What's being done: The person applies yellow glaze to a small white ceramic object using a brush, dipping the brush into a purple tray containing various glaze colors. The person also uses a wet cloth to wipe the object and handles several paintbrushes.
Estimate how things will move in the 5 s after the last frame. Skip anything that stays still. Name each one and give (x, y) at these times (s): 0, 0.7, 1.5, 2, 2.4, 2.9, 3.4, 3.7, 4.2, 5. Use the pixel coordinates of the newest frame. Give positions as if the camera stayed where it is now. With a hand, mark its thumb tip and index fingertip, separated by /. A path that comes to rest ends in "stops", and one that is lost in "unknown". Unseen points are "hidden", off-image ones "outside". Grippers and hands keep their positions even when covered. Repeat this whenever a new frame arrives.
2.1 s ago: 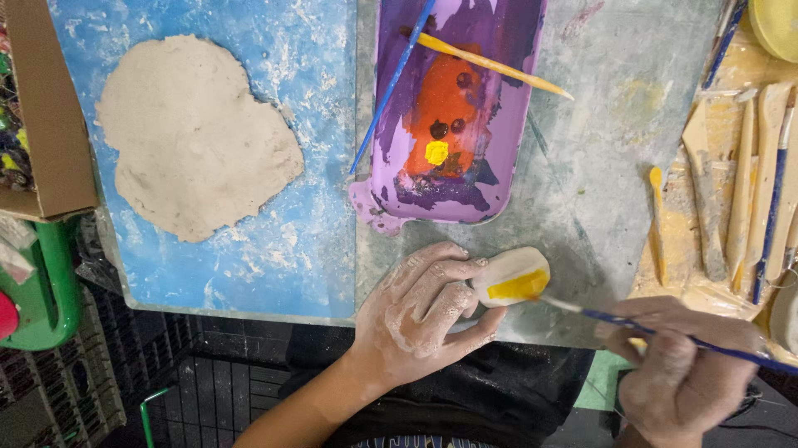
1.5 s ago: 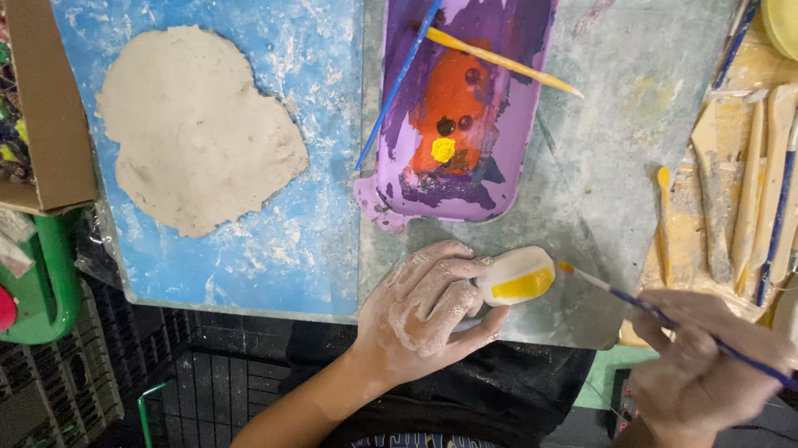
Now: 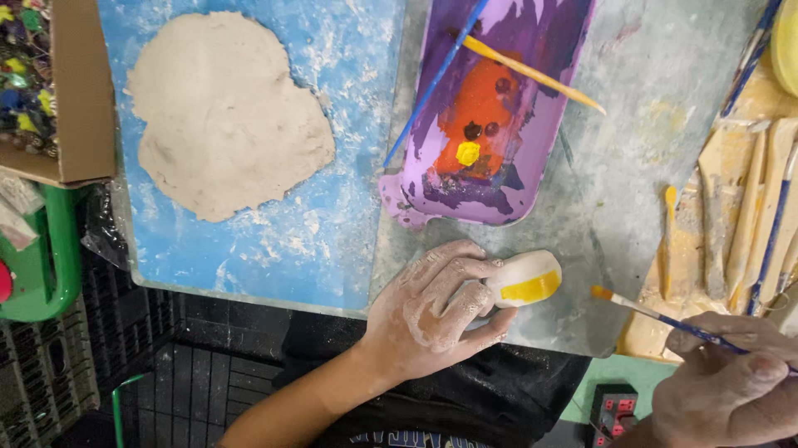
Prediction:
small white ceramic piece with yellow glaze: (524, 279) (480, 276) (444, 293) (442, 293) (444, 283) (448, 276) (452, 275) (445, 273) stops
dark blue flat paintbrush: (704, 335) (750, 252) (604, 264) (571, 273) (630, 288) (600, 268) (595, 271) (606, 315) (598, 338) (597, 344)
left hand: (509, 309)/(483, 298) (462, 335)/(441, 289) (440, 340)/(419, 288) (431, 331)/(402, 299) (432, 321)/(402, 298) (429, 317)/(435, 253) (426, 306)/(415, 289) (428, 311)/(400, 293) (433, 311)/(397, 289) (433, 305)/(392, 289)
right hand: (756, 353)/(724, 344) (744, 247)/(742, 248) (555, 211)/(579, 210) (531, 224)/(551, 228) (596, 263)/(614, 263) (587, 275)/(573, 269) (587, 277)/(572, 269) (606, 317)/(609, 298) (578, 330)/(599, 320) (581, 338)/(609, 318)

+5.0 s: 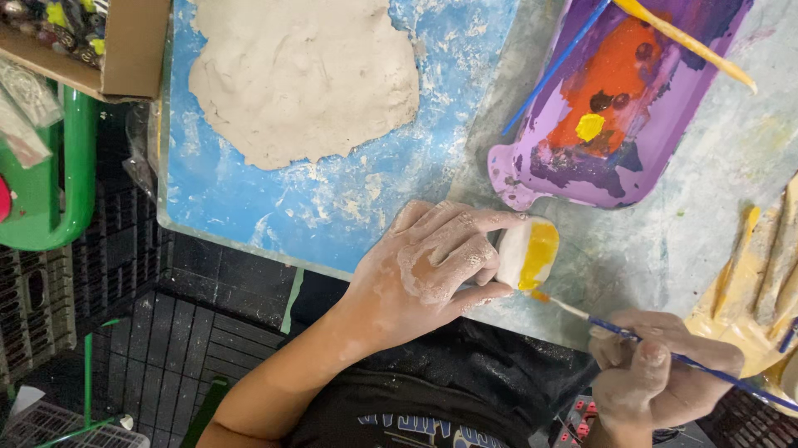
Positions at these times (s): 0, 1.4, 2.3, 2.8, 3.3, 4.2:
dark blue flat paintbrush: (667, 352) (661, 344) (657, 348) (654, 350) (650, 352) (647, 353)
right hand: (657, 344)/(675, 328) (649, 334)/(666, 322) (632, 328)/(650, 319) (630, 334)/(652, 320) (628, 331)/(644, 319) (625, 337)/(649, 324)

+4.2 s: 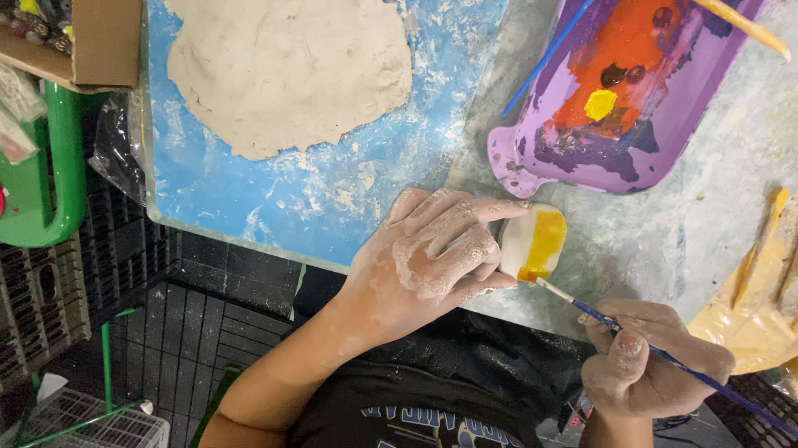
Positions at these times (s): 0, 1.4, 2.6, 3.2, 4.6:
dark blue flat paintbrush: (656, 351) (664, 343) (666, 345) (672, 327) (661, 325)
right hand: (632, 335)/(657, 321) (648, 335)/(673, 323) (655, 342)/(690, 327) (677, 320)/(681, 311) (646, 307)/(667, 305)

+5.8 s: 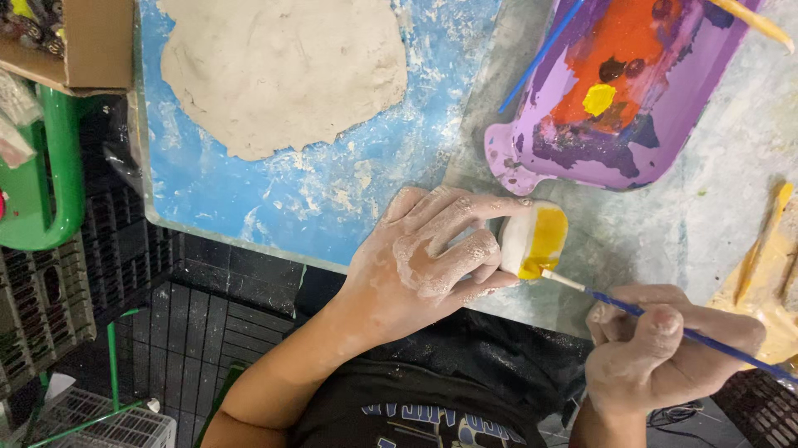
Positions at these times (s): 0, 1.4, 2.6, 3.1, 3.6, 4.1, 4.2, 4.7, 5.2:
dark blue flat paintbrush: (668, 325) (681, 334) (728, 348) (604, 386) (579, 381) (600, 377) (610, 387) (604, 374) (603, 382)
left hand: (513, 284)/(469, 268) (514, 279)/(468, 266) (514, 280)/(477, 257) (517, 300)/(480, 268) (516, 295)/(476, 271) (518, 292)/(477, 266) stops
right hand: (665, 312)/(680, 310) (691, 320)/(714, 316) (747, 340)/(715, 340) (583, 351)/(590, 358) (562, 348)/(571, 361) (582, 349)/(578, 352) (589, 347)/(585, 351) (579, 348)/(596, 342) (560, 350)/(591, 340)

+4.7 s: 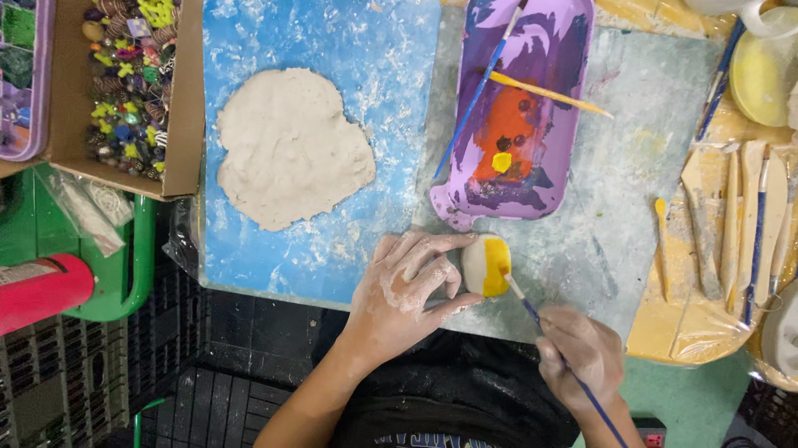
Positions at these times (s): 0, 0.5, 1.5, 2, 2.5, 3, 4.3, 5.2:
dark blue flat paintbrush: (561, 355) (557, 360) (557, 368) (565, 364) (556, 348) (626, 346) (646, 197) (653, 289)
right hand: (538, 337)/(556, 330) (526, 341)/(544, 330) (536, 355)/(552, 344) (535, 344)/(549, 334) (529, 337)/(554, 330) (630, 341)/(633, 332) (585, 172)/(593, 180) (660, 278)/(671, 269)

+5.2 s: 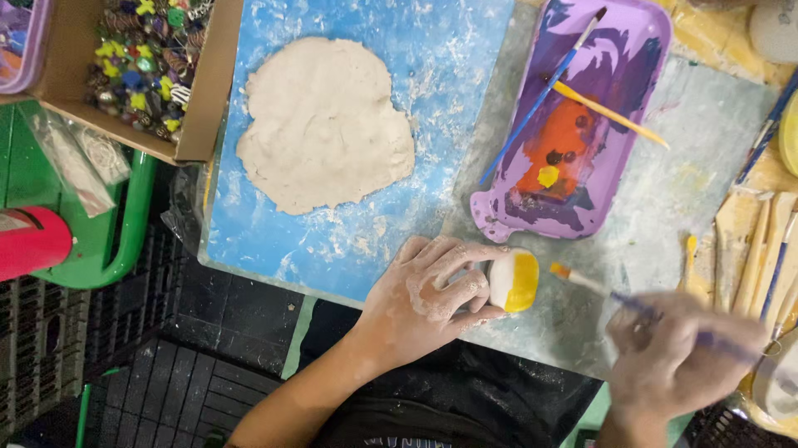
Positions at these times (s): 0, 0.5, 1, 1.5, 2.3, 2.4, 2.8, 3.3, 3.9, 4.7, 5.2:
dark blue flat paintbrush: (673, 322) (565, 357) (561, 354) (606, 362) (653, 342) (658, 339) (607, 338) (610, 333) (552, 342) (447, 273) (463, 277)
small yellow sculpting tool: (688, 264) (688, 264) (688, 264) (688, 264) (688, 264) (688, 264) (688, 264) (688, 264) (688, 264) (708, 340) (604, 296)
left hand: (498, 317)/(460, 307) (501, 316)/(460, 305) (502, 313)/(461, 304) (503, 312)/(462, 301) (502, 312)/(460, 303) (504, 311)/(462, 303) (500, 306)/(461, 296) (504, 304)/(461, 294) (531, 387)/(522, 359) (498, 326)/(480, 262) (504, 322)/(494, 245)
right hand: (685, 313)/(691, 306) (559, 347)/(568, 348) (557, 344)/(566, 343) (604, 362)/(637, 362) (651, 337)/(646, 333) (651, 333)/(642, 334) (605, 337)/(615, 327) (603, 337)/(628, 325) (513, 347)/(547, 322) (695, 338)/(693, 329) (598, 284)/(603, 295)

